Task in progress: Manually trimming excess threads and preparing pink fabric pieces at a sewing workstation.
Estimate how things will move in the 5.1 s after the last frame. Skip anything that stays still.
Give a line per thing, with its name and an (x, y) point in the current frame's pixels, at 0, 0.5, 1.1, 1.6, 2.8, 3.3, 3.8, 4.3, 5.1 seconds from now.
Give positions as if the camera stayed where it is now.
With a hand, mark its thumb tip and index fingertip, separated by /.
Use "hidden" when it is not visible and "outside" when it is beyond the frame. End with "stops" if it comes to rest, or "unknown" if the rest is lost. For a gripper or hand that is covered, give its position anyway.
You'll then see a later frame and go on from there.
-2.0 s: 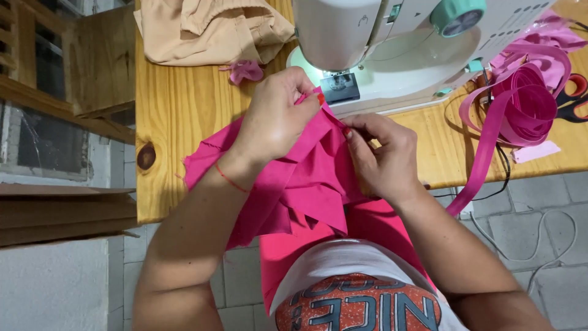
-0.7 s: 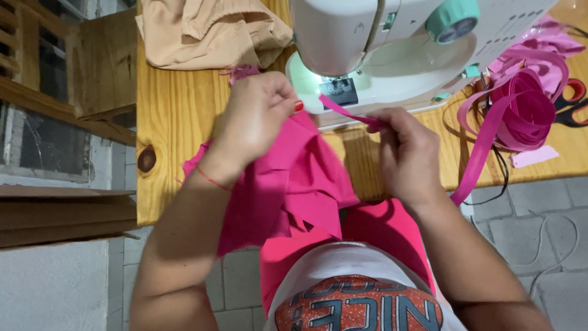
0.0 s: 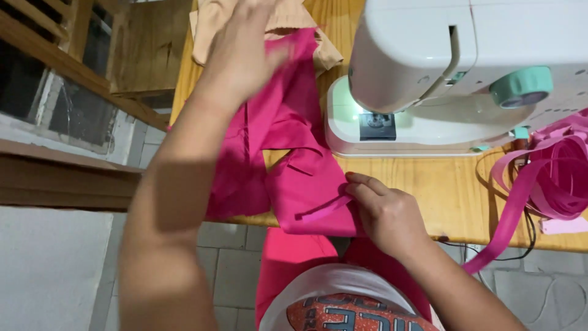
magenta fabric piece: (271, 124) (270, 168) stops
pink bias tape strip unwinding from a roll: (335, 204) (373, 178) (373, 228) (367, 232) (373, 230) (368, 227) (367, 228) (369, 228) (387, 239)
left hand: (288, 45)/outside (300, 131)/(303, 105) (361, 222)/(366, 209) (359, 223)/(369, 203) (363, 221)/(366, 210) (355, 214)/(361, 211) (355, 208)/(355, 220) (365, 220)/(366, 205) (362, 239)/(322, 245)
right hand: (362, 201)/(346, 187) (375, 195)/(380, 208) (378, 243)/(385, 260) (371, 245)/(379, 262) (374, 234)/(381, 226) (373, 231)/(376, 234) (370, 232)/(373, 241) (373, 230)/(378, 238) (380, 252)/(388, 228)

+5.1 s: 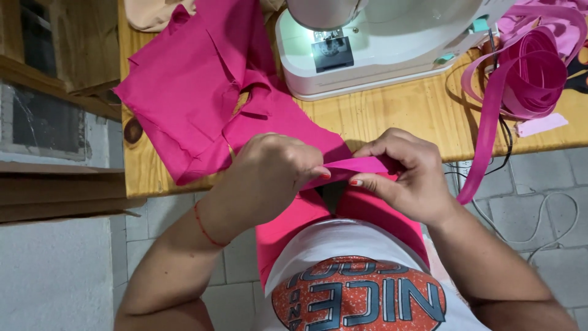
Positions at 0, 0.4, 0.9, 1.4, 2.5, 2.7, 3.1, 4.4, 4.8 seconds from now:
pink bias tape strip unwinding from a roll: (358, 165) (353, 170) (343, 169) (352, 172) (346, 170) (346, 171) (346, 155) (367, 155) (366, 161)
left hand: (333, 171)/(293, 184) (333, 173)/(295, 182) (334, 176)/(296, 184) (319, 171)/(324, 188) (329, 165)/(327, 177) (329, 165)/(327, 179) (316, 159)/(321, 165) (327, 147)/(316, 174) (334, 161)/(327, 167)
right hand: (354, 180)/(359, 156) (354, 177)/(361, 163) (353, 173)/(359, 168) (354, 171)/(358, 169) (347, 166)/(352, 174) (347, 168)/(353, 173) (362, 155)/(366, 160) (371, 167)/(370, 139) (373, 176)/(381, 146)

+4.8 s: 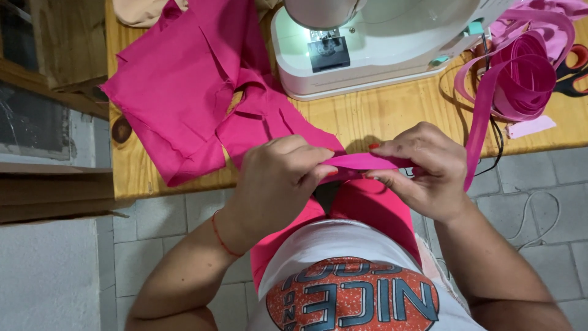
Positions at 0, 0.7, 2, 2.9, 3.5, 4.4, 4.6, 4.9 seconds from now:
pink bias tape strip unwinding from a roll: (363, 162) (359, 161) (353, 166) (361, 153) (352, 155) (360, 156) (361, 158) (362, 162)
left hand: (332, 162)/(324, 168) (333, 159)/(329, 177) (342, 163)/(345, 165) (323, 156)/(325, 161) (314, 156)/(318, 159) (351, 160)/(354, 151) (351, 157)/(355, 159) (348, 164)/(351, 170)
right hand: (370, 177)/(378, 147) (370, 164)/(380, 158) (357, 164)/(362, 165) (363, 165)/(371, 149) (360, 157)/(370, 148) (358, 156)/(369, 157) stops

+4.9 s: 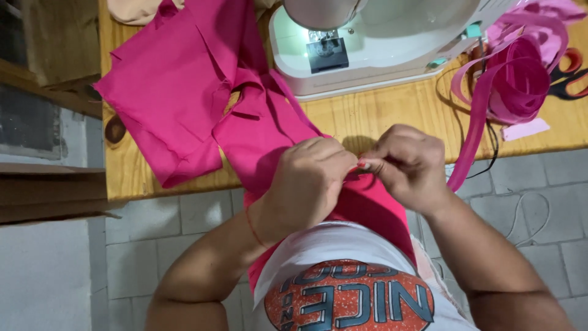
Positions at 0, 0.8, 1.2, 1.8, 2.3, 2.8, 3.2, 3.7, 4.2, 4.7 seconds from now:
pink bias tape strip unwinding from a roll: (360, 164) (363, 153) (354, 153) (354, 153) (362, 154) (353, 156) (349, 168) (359, 153) (359, 154) (343, 149)
left hand: (346, 165)/(350, 171) (315, 151)/(318, 156) (317, 150)/(322, 153) (335, 162)/(332, 123) (353, 155)/(358, 154) (344, 154)/(347, 158) (340, 160)/(342, 169) (304, 147)/(304, 152) (308, 148)/(308, 153) (311, 149)/(313, 155)
right hand: (356, 159)/(367, 162) (364, 160)/(374, 139) (367, 154)/(374, 145) (369, 153)/(373, 155) (365, 151)/(371, 154) (353, 158)/(359, 163) (360, 167)/(362, 174) (354, 169)/(365, 144) (353, 166)/(362, 142) (360, 150)/(363, 143)

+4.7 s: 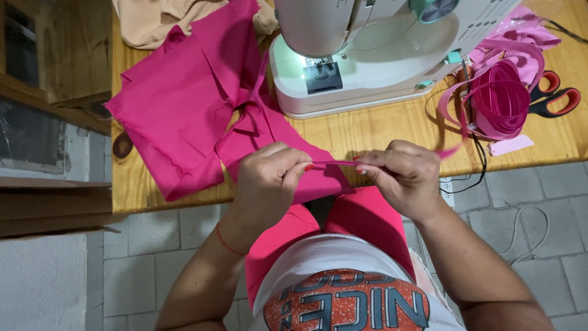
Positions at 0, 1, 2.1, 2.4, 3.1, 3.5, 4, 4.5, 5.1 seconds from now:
pink bias tape strip unwinding from a roll: (338, 163) (337, 164) (339, 164) (340, 165) (334, 163) (337, 167) (353, 165) (345, 164) (345, 168)
left hand: (308, 163)/(309, 169) (313, 165)/(315, 172) (319, 164)/(323, 171) (325, 170)/(326, 176) (339, 185)/(326, 127) (343, 178)/(346, 156) (333, 168)/(332, 158) (334, 166)/(333, 158) (334, 163)/(337, 163)
right hand: (354, 164)/(356, 157) (362, 164)/(352, 163) (346, 165)/(352, 162) (349, 162)/(355, 162) (342, 163)/(353, 170) (338, 168)/(343, 167) (345, 176)/(358, 156) (350, 166)/(358, 160) (346, 175)/(354, 177)

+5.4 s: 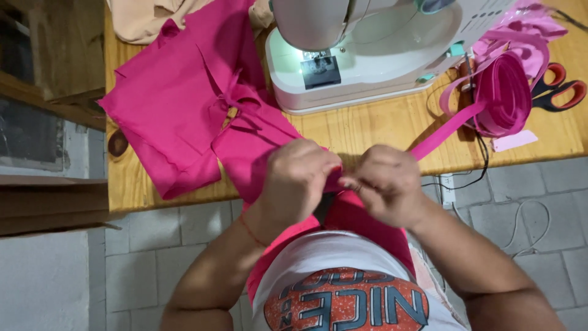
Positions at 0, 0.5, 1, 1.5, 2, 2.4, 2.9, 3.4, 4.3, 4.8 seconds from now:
pink bias tape strip unwinding from a roll: (343, 173) (353, 159) (341, 160) (341, 161) (343, 156) (353, 165) (361, 164) (353, 163) (350, 164) (348, 165)
left hand: (335, 160)/(339, 165) (314, 160)/(315, 165) (314, 160)/(315, 162) (314, 160)/(317, 164) (318, 163)/(323, 146) (348, 170)/(353, 160) (334, 168)/(337, 163) (335, 166)/(340, 165) (340, 167)/(342, 166) (337, 162)/(335, 163)
right hand: (343, 180)/(350, 185) (352, 166)/(361, 149) (355, 162)/(360, 152) (356, 160)/(363, 155) (353, 159)/(360, 162) (349, 161)/(357, 163) (352, 170)/(366, 152) (355, 165)/(364, 158) (351, 160)/(356, 163) (353, 160)/(359, 166)

